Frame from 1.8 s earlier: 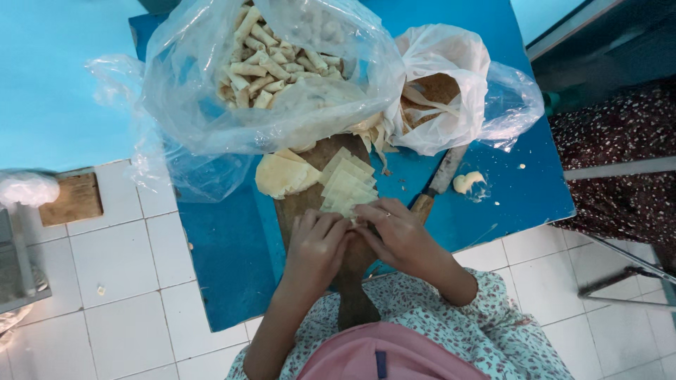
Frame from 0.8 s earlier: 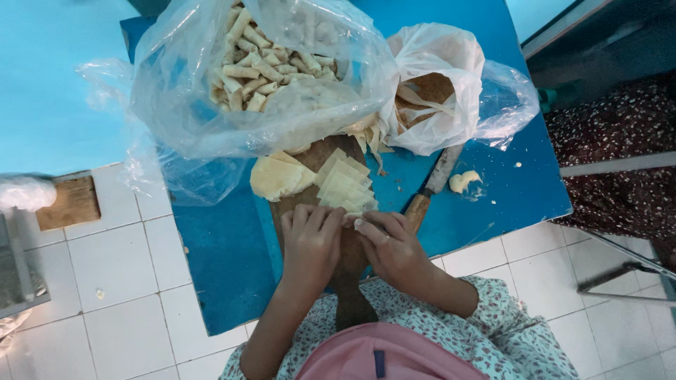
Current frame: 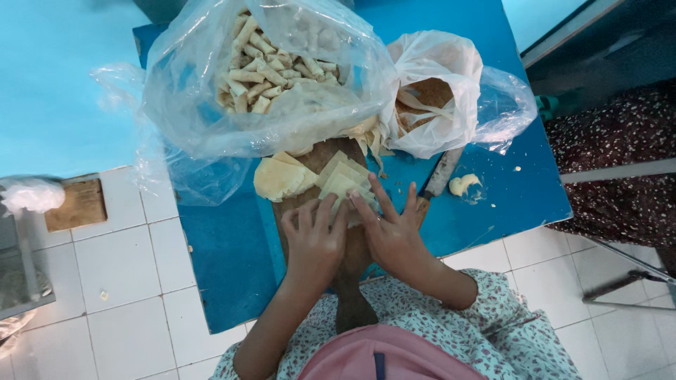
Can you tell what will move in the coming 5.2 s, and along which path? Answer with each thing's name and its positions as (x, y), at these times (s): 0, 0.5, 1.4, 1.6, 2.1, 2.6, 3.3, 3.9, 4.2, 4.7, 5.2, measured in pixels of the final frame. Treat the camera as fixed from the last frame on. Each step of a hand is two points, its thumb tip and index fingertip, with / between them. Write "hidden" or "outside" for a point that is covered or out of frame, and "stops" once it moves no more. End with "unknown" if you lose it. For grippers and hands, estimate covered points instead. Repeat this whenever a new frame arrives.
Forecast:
small pastry wrapper roll: (346, 209) (350, 208) (359, 205) (365, 211) hidden hidden hidden hidden hidden hidden hidden
small pastry wrapper roll: hidden (373, 224) (373, 224) (373, 224) (370, 239) (372, 245) (350, 217) (348, 217) (348, 219) (352, 223) (352, 223)
left hand: (341, 226)/(343, 203) (351, 207)/(345, 194) (352, 214)/(350, 205) (357, 218)/(358, 209) (265, 114)/(246, 87) (351, 244)/(357, 239) (333, 222)/(329, 196) (334, 223)/(329, 198) (333, 227)/(327, 202) stops
right hand: (369, 224)/(357, 198) (387, 209)/(402, 175) (373, 219)/(382, 168) (368, 229)/(375, 171) (366, 233)/(363, 196) (374, 240)/(373, 194) (368, 218)/(375, 183) (368, 218)/(370, 186) (373, 228)/(360, 189) (439, 142)/(457, 114) (435, 116)/(447, 88)

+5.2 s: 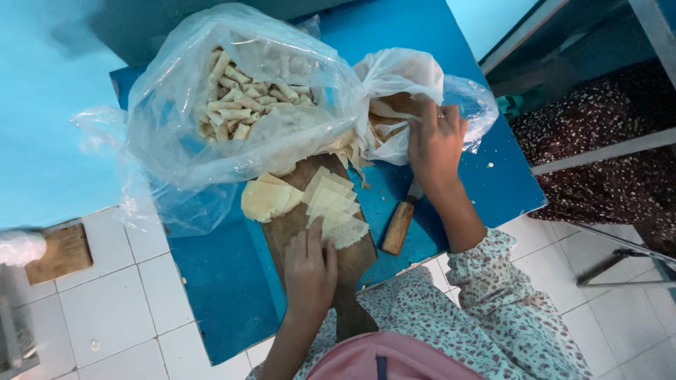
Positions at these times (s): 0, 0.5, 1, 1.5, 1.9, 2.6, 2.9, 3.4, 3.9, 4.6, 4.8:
white plastic spoon: (396, 114) (398, 112) (400, 111) (400, 119) (406, 118) (369, 221) (366, 230) (375, 216) (399, 111) stops
left hand: (331, 241)/(320, 218) (329, 244)/(319, 217) (329, 243)/(318, 217) (330, 244)/(317, 218) (329, 245)/(317, 218) (327, 241)/(310, 216) (326, 240)/(311, 215) (326, 239)/(313, 216) (333, 239)/(326, 214) (335, 239)/(330, 223) (334, 242)/(331, 227)
right hand: (413, 123)/(419, 98) (384, 154)/(396, 109) (404, 122)/(415, 96) (413, 118)/(428, 93) (441, 113)/(462, 86) (397, 220)/(407, 190) (402, 229)/(411, 214) (413, 222)/(426, 214) (367, 231)/(368, 197) (344, 239)/(350, 219) (343, 243)/(344, 227)

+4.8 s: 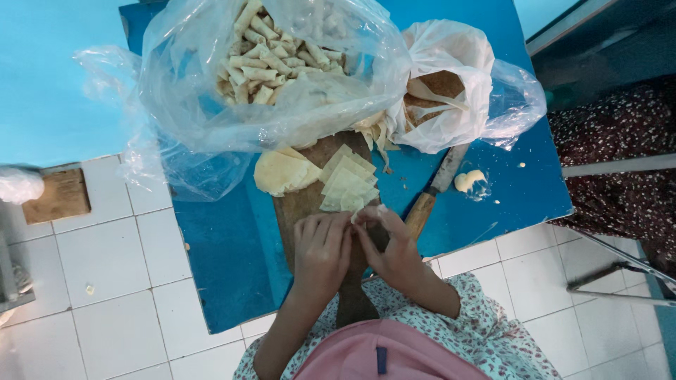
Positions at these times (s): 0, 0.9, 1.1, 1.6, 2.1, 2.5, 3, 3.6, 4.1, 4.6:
left hand: (348, 231)/(348, 216) (355, 234)/(350, 219) (354, 239)/(354, 221) (349, 239)/(353, 218) (354, 233)/(357, 219) (352, 224)/(355, 213) (353, 230)/(358, 216) (345, 215)/(354, 204) (349, 227)/(354, 216) (349, 222)/(352, 214)
right hand: (356, 232)/(360, 217) (366, 232)/(372, 215) (367, 237)/(368, 211) (370, 239)/(364, 213) (370, 232)/(365, 197) (371, 220)/(369, 182) (367, 221)/(366, 193) (372, 211)/(367, 193) (368, 221)/(371, 205) (371, 241)/(373, 227)

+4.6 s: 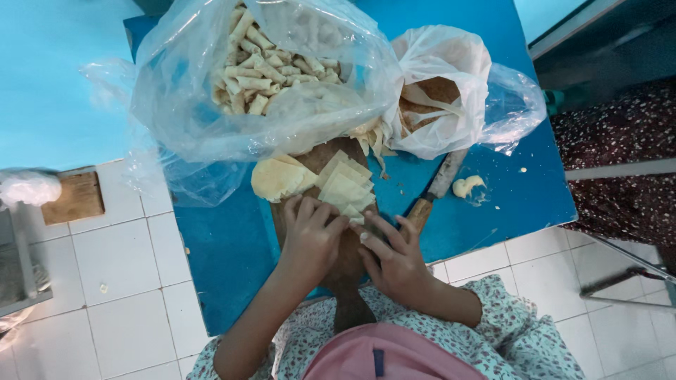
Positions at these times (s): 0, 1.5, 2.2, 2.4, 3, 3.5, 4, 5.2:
white plastic spoon: (429, 102) (429, 102) (433, 101) (445, 100) (424, 99) (427, 102) (432, 115) (371, 204)
left hand: (340, 231)/(344, 223) (321, 220)/(346, 197) (330, 202)/(326, 179) (336, 216)/(315, 198) (330, 216)/(323, 212) (328, 216)/(319, 213) (326, 212)/(321, 200) (332, 198)/(326, 184)
right hand: (363, 250)/(364, 236) (444, 164)/(461, 138) (456, 114)/(457, 88) (453, 108)/(468, 85) (434, 111)/(442, 84) (448, 102)/(472, 78) (471, 110)/(499, 80) (400, 217)/(408, 211)

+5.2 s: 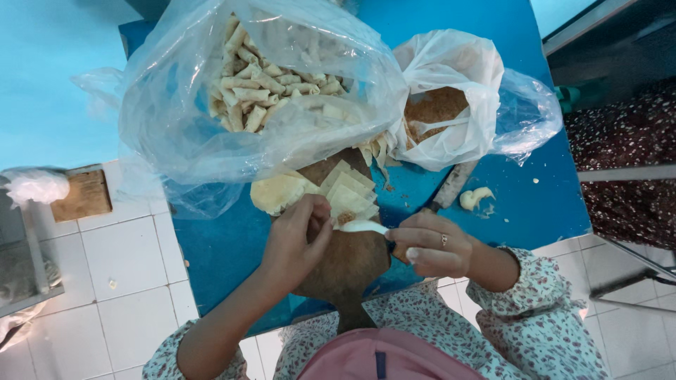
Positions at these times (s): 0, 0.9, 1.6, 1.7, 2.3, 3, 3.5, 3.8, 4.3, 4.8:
small pastry wrapper roll: (353, 211) (353, 211) (349, 211) (350, 211) (348, 214) (348, 211) (348, 226) stops
white plastic spoon: (372, 227) (423, 119) stops
left hand: (330, 222)/(324, 207) (337, 227)/(335, 213) (328, 249)/(332, 227) (325, 251)/(330, 227) (321, 248)/(326, 229) (324, 242)/(329, 220) (328, 251)/(334, 243) (328, 244)/(328, 237) (328, 250)/(332, 240) (325, 245)/(331, 235)
right hand: (402, 246)/(409, 245) (452, 164)/(477, 145) (357, 222)/(365, 202) (351, 226)/(360, 213) (344, 239)/(347, 219) (347, 238)/(344, 218) (350, 246)/(348, 236) (348, 241)/(350, 213) (348, 250)/(346, 234) (347, 245)/(345, 236)

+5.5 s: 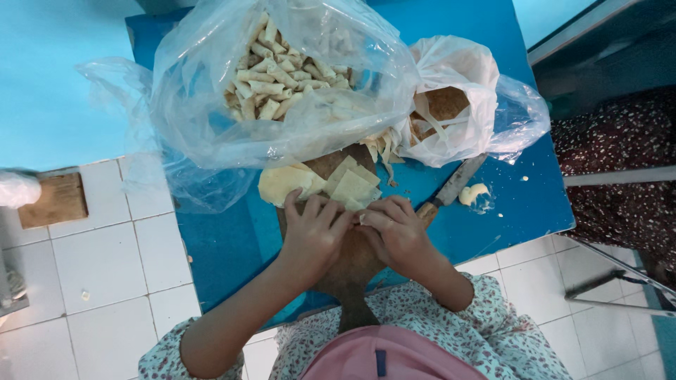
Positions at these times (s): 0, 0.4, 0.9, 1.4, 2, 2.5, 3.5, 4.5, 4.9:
small pastry wrapper roll: (356, 215) (355, 215) (355, 218) (346, 228) (359, 238) hidden hidden hidden hidden
white plastic spoon: (428, 114) (428, 114) (428, 114) (428, 114) (428, 114) (428, 114) (431, 113) (371, 202) (366, 209)
left hand: (344, 227)/(347, 217) (347, 231)/(351, 223) (341, 226)/(343, 218) (334, 226)/(337, 210) (352, 250)/(350, 228) (299, 139)/(300, 128) (346, 225)/(332, 212) (332, 227)/(326, 207) (329, 224)/(324, 203)
right hand: (363, 226)/(364, 218) (365, 231)/(366, 223) (363, 247)/(360, 230) (360, 226)/(364, 204) (367, 239)/(397, 198) (454, 176)/(489, 139) (460, 120)/(483, 95) (408, 202)/(416, 177) (407, 220)/(408, 219)

